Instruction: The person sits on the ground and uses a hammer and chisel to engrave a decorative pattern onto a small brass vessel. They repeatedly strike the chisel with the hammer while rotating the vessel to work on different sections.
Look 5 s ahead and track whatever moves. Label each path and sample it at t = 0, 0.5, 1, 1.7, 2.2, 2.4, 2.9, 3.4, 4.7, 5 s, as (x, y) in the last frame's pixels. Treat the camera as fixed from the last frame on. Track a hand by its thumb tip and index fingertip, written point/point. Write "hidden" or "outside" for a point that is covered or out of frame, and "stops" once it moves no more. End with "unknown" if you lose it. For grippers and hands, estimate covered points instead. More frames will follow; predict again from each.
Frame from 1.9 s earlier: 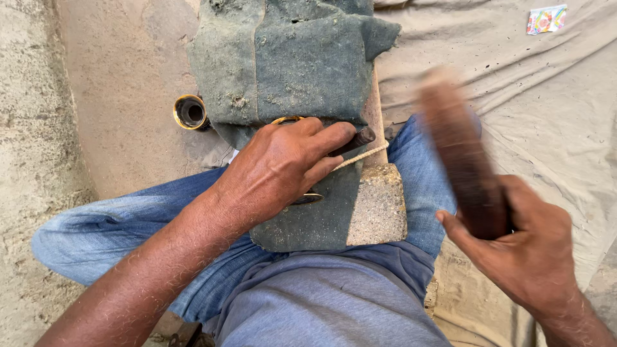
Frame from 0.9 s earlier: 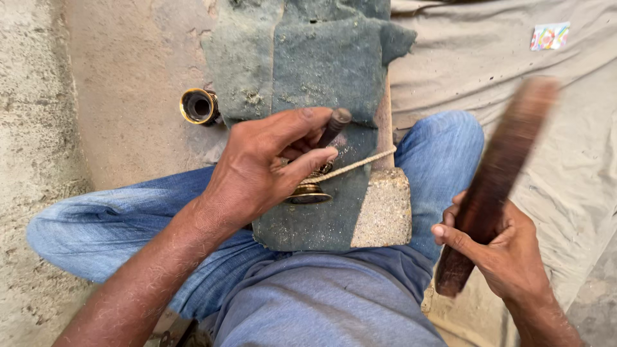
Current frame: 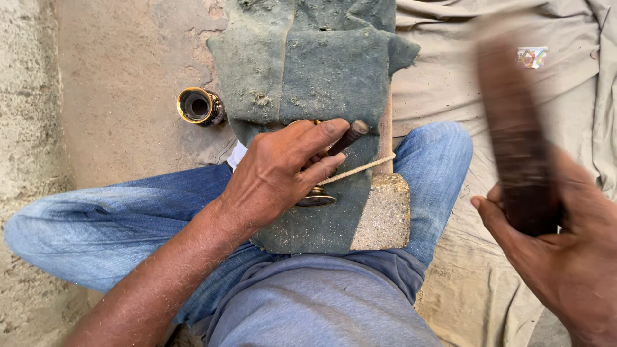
wooden mallet stick: (516, 135) (456, 173) (577, 223) (462, 155) (486, 138) (578, 83) (487, 105) (508, 90) (465, 111) (494, 68)
dark metal chisel: (344, 141) (346, 145) (321, 131) (332, 141) (332, 140) (316, 128) (327, 135) (332, 137) (321, 134) (323, 133)
left hand: (339, 165)/(344, 123) (340, 166)/(347, 128) (329, 157)/(321, 115) (337, 159)/(333, 118) (336, 160)/(337, 122) (325, 154)/(314, 114) (333, 159)/(326, 114) (335, 160)/(332, 119) (330, 157)/(318, 114) (331, 157)/(321, 115)
right hand: (484, 203)/(508, 156) (482, 208)/(506, 161) (539, 205)/(543, 184) (504, 192)/(514, 145) (505, 207)/(536, 142) (505, 186)/(527, 156) (528, 175)/(536, 116) (504, 181)/(506, 121) (518, 156)/(510, 91) (546, 169)/(529, 95)

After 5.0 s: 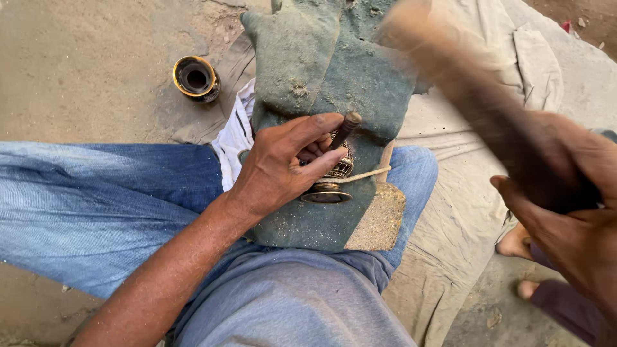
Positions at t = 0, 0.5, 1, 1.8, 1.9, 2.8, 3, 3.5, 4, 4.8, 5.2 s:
wooden mallet stick: (490, 111) (464, 124) (475, 110) (447, 208) (430, 217) (429, 209) (427, 210) (423, 216) (420, 224) (420, 230) (450, 226)
dark metal chisel: (340, 135) (329, 132) (331, 133) (368, 139) (374, 150) (379, 159) (379, 159) (376, 163) (380, 166) (382, 170) (381, 172)
left hand: (342, 158)/(343, 118) (333, 155)/(326, 116) (334, 157)/(328, 118) (361, 165)/(367, 136) (362, 171)/(378, 141) (359, 177)/(380, 149) (359, 179)/(383, 149) (355, 182)/(389, 152) (359, 184)/(394, 157) (358, 187)/(398, 163) (358, 186)/(397, 164)
right hand: (514, 197)/(512, 138) (515, 185)/(515, 128) (519, 179)/(515, 114) (415, 224)/(430, 203) (399, 236)/(412, 213) (405, 246)/(422, 231) (404, 246)/(422, 234) (392, 249)/(408, 243) (393, 250)/(407, 244) (391, 257)/(405, 249) (391, 250)/(403, 248)

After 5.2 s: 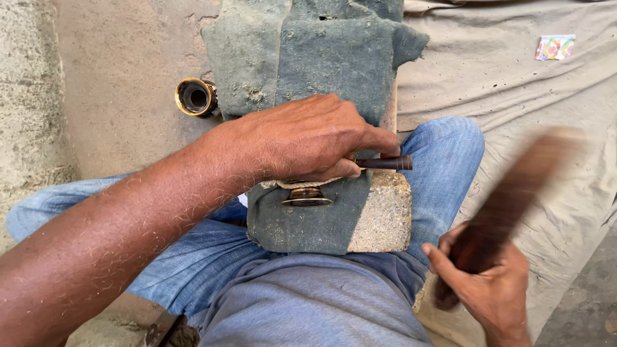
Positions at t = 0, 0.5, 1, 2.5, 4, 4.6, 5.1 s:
wooden mallet stick: (501, 214) (548, 193) (493, 156) (465, 183) (518, 112) (484, 140) (594, 122)
dark metal chisel: (380, 163) (356, 138) (363, 139) (375, 150) (351, 133) (361, 139) (365, 141)
left hand: (354, 183)/(400, 151) (345, 163)/(352, 128) (349, 163)/(364, 123) (354, 174)/(387, 136) (344, 158)/(352, 113) (351, 163)/(364, 119) (353, 169)/(371, 126)
right hand: (425, 246)/(441, 243) (458, 236)/(478, 213) (467, 227)/(493, 201) (443, 238)/(473, 229) (520, 183)/(545, 153) (514, 188)/(527, 159) (516, 195)/(536, 176)

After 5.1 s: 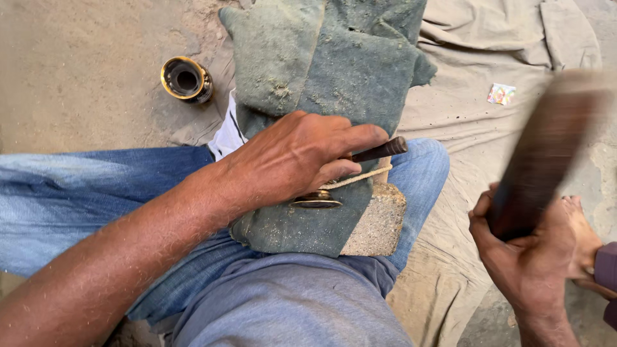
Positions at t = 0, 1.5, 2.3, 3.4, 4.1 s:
wooden mallet stick: (542, 159) (548, 177) (556, 153) (522, 66) (487, 134)
dark metal chisel: (374, 151) (383, 159) (322, 122) (332, 135) (340, 137)
left hand: (358, 176)/(382, 138) (357, 184)/(397, 143) (328, 152)/(320, 111) (337, 164)/(330, 117) (340, 164)/(342, 119)
right hand: (479, 211)/(496, 197) (464, 224)/(487, 205) (445, 205)/(475, 180) (566, 180)/(579, 135) (544, 200)/(548, 161)

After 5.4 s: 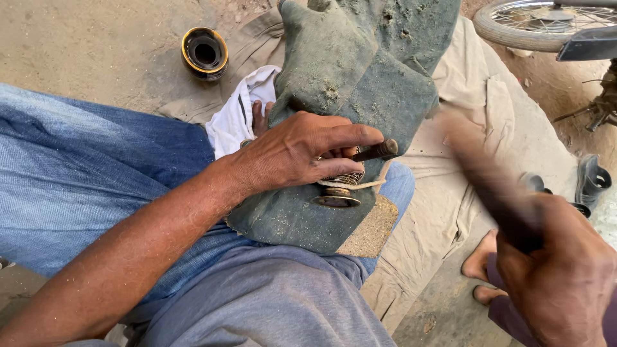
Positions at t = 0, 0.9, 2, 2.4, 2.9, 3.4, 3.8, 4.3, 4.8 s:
wooden mallet stick: (492, 183) (583, 141) (451, 112) (457, 111) (439, 159) (455, 145) (452, 156) (578, 129) (461, 162)
dark metal chisel: (371, 152) (333, 129) (339, 137) (341, 139) (342, 144) (348, 142) (350, 144) (374, 142) (376, 147)
left hand: (355, 174)/(377, 139) (340, 155)/(338, 119) (346, 162)/(344, 119) (343, 164)/(346, 122) (343, 165)/(349, 133) (343, 165)/(353, 127) (345, 166)/(355, 128) (366, 166)/(381, 129) (362, 167)/(385, 128)
right hand: (491, 219)/(513, 202) (500, 204)/(526, 209) (528, 196)/(526, 152) (522, 196)/(530, 156) (512, 206)/(523, 170) (499, 202)/(522, 170) (494, 210)/(517, 175) (483, 202)/(505, 196) (481, 210)/(496, 196)

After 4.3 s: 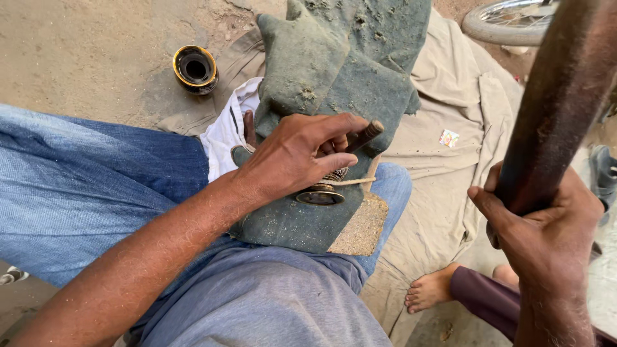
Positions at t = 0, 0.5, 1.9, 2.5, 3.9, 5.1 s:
wooden mallet stick: (557, 111) (451, 156) (398, 175) (428, 189) (463, 188) (437, 131)
dark metal chisel: (359, 140) (361, 144) (332, 153) (362, 154) (364, 148) (333, 140)
left hand: (353, 164)/(364, 126) (349, 164)/(367, 125) (320, 171)/(332, 143) (347, 172)/(369, 139) (350, 167)/(377, 137) (328, 164)/(340, 124)
right hand: (473, 193)/(493, 184) (475, 203)/(489, 187) (432, 216)/(442, 197) (443, 218)/(451, 205) (426, 227)/(444, 220) (466, 194)/(480, 172)

